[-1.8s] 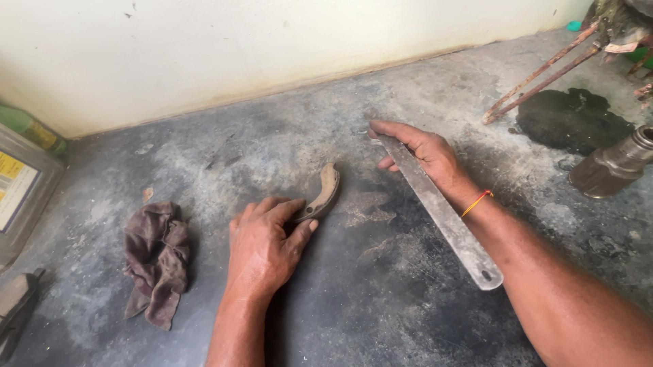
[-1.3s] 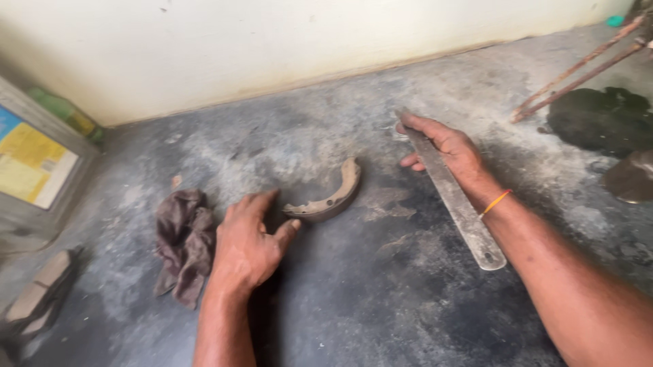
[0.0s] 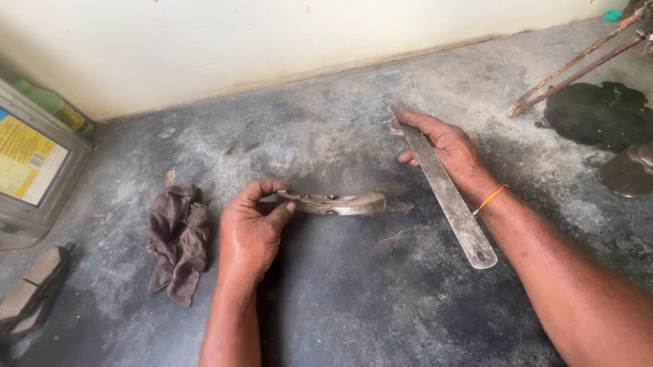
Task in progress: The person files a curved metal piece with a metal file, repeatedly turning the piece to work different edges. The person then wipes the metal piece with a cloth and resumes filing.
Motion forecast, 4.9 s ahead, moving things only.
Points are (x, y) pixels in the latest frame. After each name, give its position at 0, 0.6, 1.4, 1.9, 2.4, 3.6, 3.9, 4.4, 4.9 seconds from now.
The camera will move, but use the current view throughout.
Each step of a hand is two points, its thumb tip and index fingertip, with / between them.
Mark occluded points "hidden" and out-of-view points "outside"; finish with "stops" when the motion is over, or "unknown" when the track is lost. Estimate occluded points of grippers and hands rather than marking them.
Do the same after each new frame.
curved metal brake shoe: (335, 205) (336, 196) (332, 198) (348, 196) (339, 193) (344, 197) (351, 194) (338, 208) (349, 195)
long flat metal file blade: (445, 191) (446, 199) (497, 112) (488, 100) (476, 79) (491, 118) (512, 80) (462, 97) (481, 99)
left hand: (294, 203)/(291, 190) (282, 199)/(288, 192) (355, 248)/(284, 181) (369, 263)/(308, 178) (306, 235)/(328, 196) (336, 224)/(333, 204) stops
right hand: (403, 148)/(401, 112) (401, 151)/(395, 114) (387, 148)/(372, 144) (376, 154)/(369, 156) (385, 159)/(379, 155) (364, 181)/(360, 181) (389, 151)/(383, 144) (356, 193)/(348, 187) (377, 173)/(371, 166)

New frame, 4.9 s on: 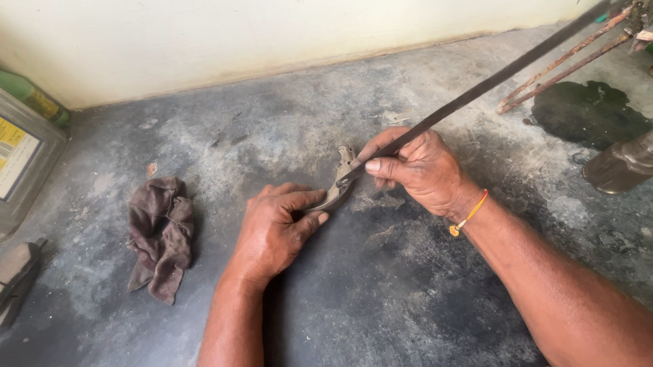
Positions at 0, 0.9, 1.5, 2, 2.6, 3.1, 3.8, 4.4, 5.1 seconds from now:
curved metal brake shoe: (340, 190) (337, 191) (336, 188) (336, 186) (336, 188) (337, 186) (332, 193) (315, 205) (340, 187)
long flat metal file blade: (474, 93) (435, 95) (454, 100) (437, 102) (435, 95) (451, 104) (468, 96) (452, 103) (455, 104)
left hand: (328, 218)/(325, 194) (326, 219)/(324, 193) (325, 216)/(324, 193) (325, 218)/(323, 194) (326, 217)/(323, 195) (327, 218)/(325, 194) (311, 224)/(310, 194) (315, 222)/(312, 193) (330, 223)/(320, 197)
right hand: (368, 167)/(363, 160) (365, 148)/(367, 138) (366, 160)/(368, 141) (372, 146)/(369, 138) (357, 159)/(359, 146) (375, 146)/(378, 135) (371, 166)/(369, 144) (349, 182)/(346, 169) (365, 170)/(363, 154)

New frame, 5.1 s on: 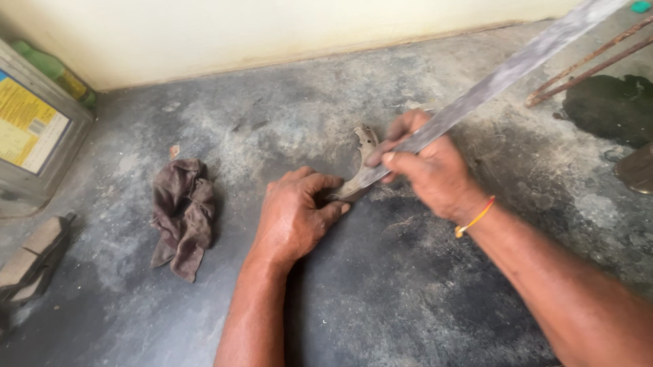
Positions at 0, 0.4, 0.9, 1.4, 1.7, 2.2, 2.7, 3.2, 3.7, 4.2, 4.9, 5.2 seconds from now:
curved metal brake shoe: (359, 173) (357, 176) (335, 193) (335, 193) (334, 195) (333, 194) (333, 193) (370, 162) (354, 155) (347, 153) stops
long flat metal file blade: (485, 91) (479, 94) (468, 94) (460, 99) (468, 98) (464, 96) (458, 100) (535, 78) (416, 94) (388, 116) (388, 120) (367, 115)
left hand: (348, 209)/(339, 183) (344, 210)/(338, 181) (345, 210)/(338, 182) (345, 209)/(339, 181) (346, 210)/(339, 182) (345, 209)/(338, 181) (339, 209)/(339, 182) (362, 198)/(351, 179) (334, 183)/(340, 183) (348, 190)/(331, 158) stops
right hand: (386, 156)/(385, 141) (381, 161)/(382, 149) (366, 170)/(366, 160) (371, 167)/(372, 159) (371, 171)/(370, 161) (369, 170)/(368, 158) (365, 176)/(365, 166) (412, 123)/(424, 99) (396, 135)/(393, 108) (388, 151)/(391, 114) (384, 152)/(393, 108) (374, 161)/(379, 115)

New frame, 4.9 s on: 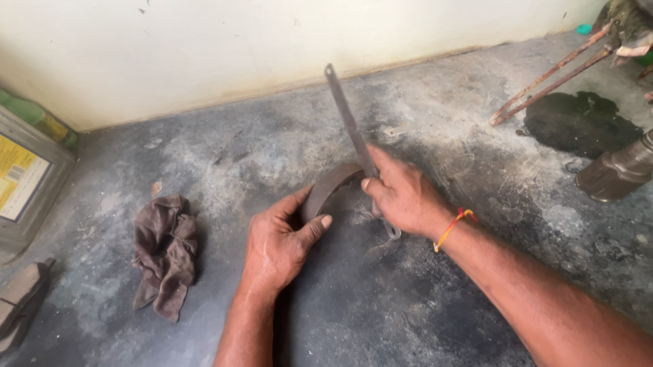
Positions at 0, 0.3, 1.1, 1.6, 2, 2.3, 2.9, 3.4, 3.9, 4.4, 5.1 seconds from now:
curved metal brake shoe: (328, 185) (325, 187) (325, 181) (321, 186) (318, 190) (329, 182) (320, 193) (319, 191) (313, 196) (317, 178) (307, 188)
long flat metal file blade: (361, 151) (340, 148) (303, 176) (294, 174) (299, 166) (285, 182) (318, 162) (301, 174) (308, 173) (296, 186) (304, 161)
left hand: (330, 224)/(313, 191) (330, 222)/(313, 190) (331, 223)/(312, 190) (329, 220)/(310, 189) (329, 221)/(311, 188) (326, 228)/(308, 215) (334, 244)/(309, 186) (340, 233)/(315, 194) (330, 228)/(302, 186) (326, 226)/(308, 208) (324, 220)/(303, 179)
right hand: (359, 182)/(365, 139) (350, 191)/(352, 146) (335, 220)/(323, 173) (335, 222)/(329, 179) (343, 210)/(331, 164) (331, 225)/(321, 181) (345, 205)/(333, 151) (340, 223)/(327, 178) (338, 214)/(331, 169) (330, 225)/(316, 174) (336, 206)/(327, 159)

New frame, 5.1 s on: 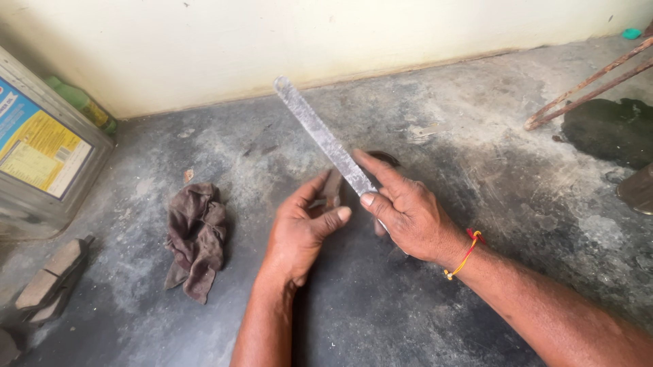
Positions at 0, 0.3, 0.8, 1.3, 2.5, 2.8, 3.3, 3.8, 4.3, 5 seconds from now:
curved metal brake shoe: (337, 179) (364, 169) (348, 187) (364, 171) (357, 181) (349, 193) (365, 172) (363, 172) (352, 172) (354, 170)
long flat metal file blade: (336, 153) (321, 170) (342, 149) (313, 170) (384, 140) (333, 153) (327, 164) (400, 151) (399, 154) (403, 164)
left hand: (352, 212)/(332, 171) (359, 216)/(353, 190) (356, 219)/(345, 184) (353, 218)/(348, 194) (357, 222)/(347, 184) (358, 221)/(346, 183) (361, 221)/(349, 190) (350, 219)/(339, 198) (348, 203)/(331, 185) (348, 209)/(326, 179)
right hand: (365, 199)/(358, 152) (362, 212)/(349, 170) (370, 190)/(361, 146) (361, 211)/(344, 173) (391, 171)/(390, 130) (367, 197)/(358, 157) (363, 208)/(353, 166) (401, 170)/(408, 138) (398, 170)/(403, 138) (401, 177)/(398, 152)

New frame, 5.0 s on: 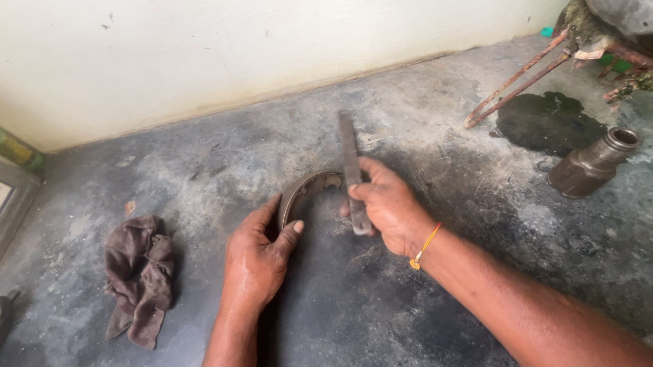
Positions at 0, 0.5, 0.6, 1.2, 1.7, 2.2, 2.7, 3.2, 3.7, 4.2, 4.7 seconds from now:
curved metal brake shoe: (304, 185) (302, 183) (301, 183) (303, 183) (299, 184) (301, 186) (305, 188) (301, 197) stops
long flat metal file blade: (353, 173) (346, 174) (338, 183) (342, 180) (332, 179) (333, 178) (340, 176) (326, 177) (310, 172) (327, 168) (316, 174)
right hand: (351, 186)/(347, 161) (347, 188)/(343, 161) (339, 200)/(339, 167) (341, 197)/(345, 164) (334, 200)/(333, 164) (335, 202)/(339, 160) (343, 190)/(343, 162) (337, 201)/(332, 161) (329, 205)/(322, 159) (337, 190)/(330, 149) (337, 204)/(329, 160)

